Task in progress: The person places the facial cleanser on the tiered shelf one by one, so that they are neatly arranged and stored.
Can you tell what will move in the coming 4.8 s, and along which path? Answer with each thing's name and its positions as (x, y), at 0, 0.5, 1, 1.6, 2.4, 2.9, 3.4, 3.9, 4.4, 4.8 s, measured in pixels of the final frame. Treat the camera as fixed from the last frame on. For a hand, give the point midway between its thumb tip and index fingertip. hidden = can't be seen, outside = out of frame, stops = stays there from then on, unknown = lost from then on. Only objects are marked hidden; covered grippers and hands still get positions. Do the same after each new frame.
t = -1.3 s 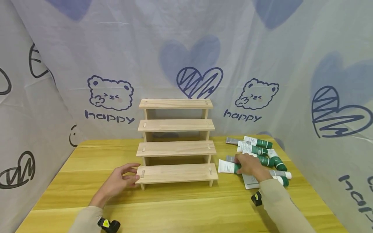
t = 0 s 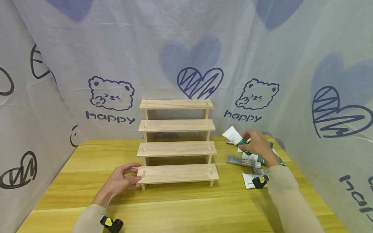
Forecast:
short white and green tube: (238, 140) (231, 125) (216, 105) (196, 94) (174, 89) (165, 89) (158, 89) stops
right hand: (236, 142) (231, 127) (217, 109) (197, 98) (176, 92) (166, 93) (160, 93) (159, 93) (164, 94) (183, 98)

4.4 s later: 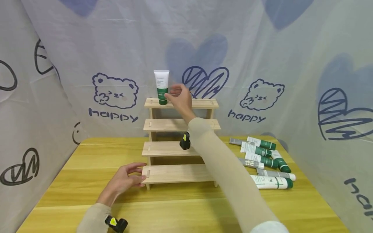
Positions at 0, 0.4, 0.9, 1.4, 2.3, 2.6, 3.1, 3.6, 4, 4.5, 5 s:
gray tube with white cap: (250, 163) (250, 163) (250, 163) (250, 163) (250, 163) (250, 163) (250, 163) (250, 164) (250, 165) (248, 163) (246, 150)
right hand: (169, 92) (187, 97) (204, 108) (217, 119) (234, 145) (240, 152) (244, 157) (244, 159) (244, 161) (243, 160) (243, 150)

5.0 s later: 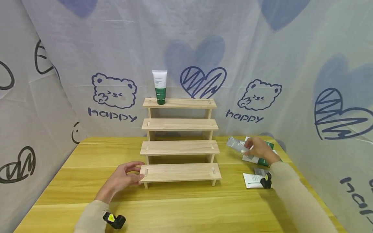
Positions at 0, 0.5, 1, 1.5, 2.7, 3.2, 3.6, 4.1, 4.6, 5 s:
gray tube with white cap: (240, 148) (238, 136) (235, 124) (231, 116) (214, 98) (204, 93) (199, 90) (193, 88) (189, 86) (186, 86)
right hand: (241, 150) (238, 140) (235, 130) (230, 120) (214, 103) (205, 98) (199, 96) (193, 92) (190, 91) (186, 91)

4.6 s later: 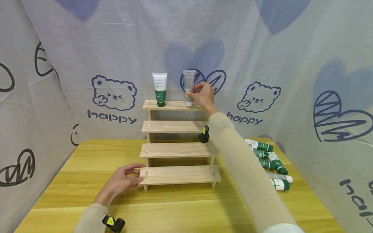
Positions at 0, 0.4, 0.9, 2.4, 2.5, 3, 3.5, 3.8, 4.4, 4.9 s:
right hand: (189, 93) (186, 93) (185, 93) (184, 94) (184, 95) (189, 97) (200, 102) (208, 109) (224, 126) (236, 145)

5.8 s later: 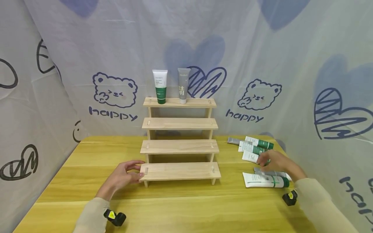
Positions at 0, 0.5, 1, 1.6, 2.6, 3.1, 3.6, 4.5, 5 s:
large white tube with green cap: (266, 181) (266, 181) (265, 181) (267, 182) (262, 173) (255, 155) (249, 142) (237, 122) (229, 112)
right hand: (254, 165) (259, 171) (260, 175) (260, 177) (255, 169) (248, 153) (243, 142) (234, 122) (228, 113)

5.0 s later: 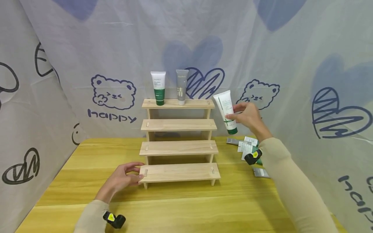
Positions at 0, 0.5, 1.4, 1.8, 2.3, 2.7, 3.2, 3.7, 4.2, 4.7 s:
large white tube with green cap: (226, 113) (223, 102) (208, 84) (202, 83) stops
right hand: (226, 113) (222, 103) (208, 87) (202, 85) (200, 87) (201, 87) (201, 87) (202, 87) (204, 89) (211, 101)

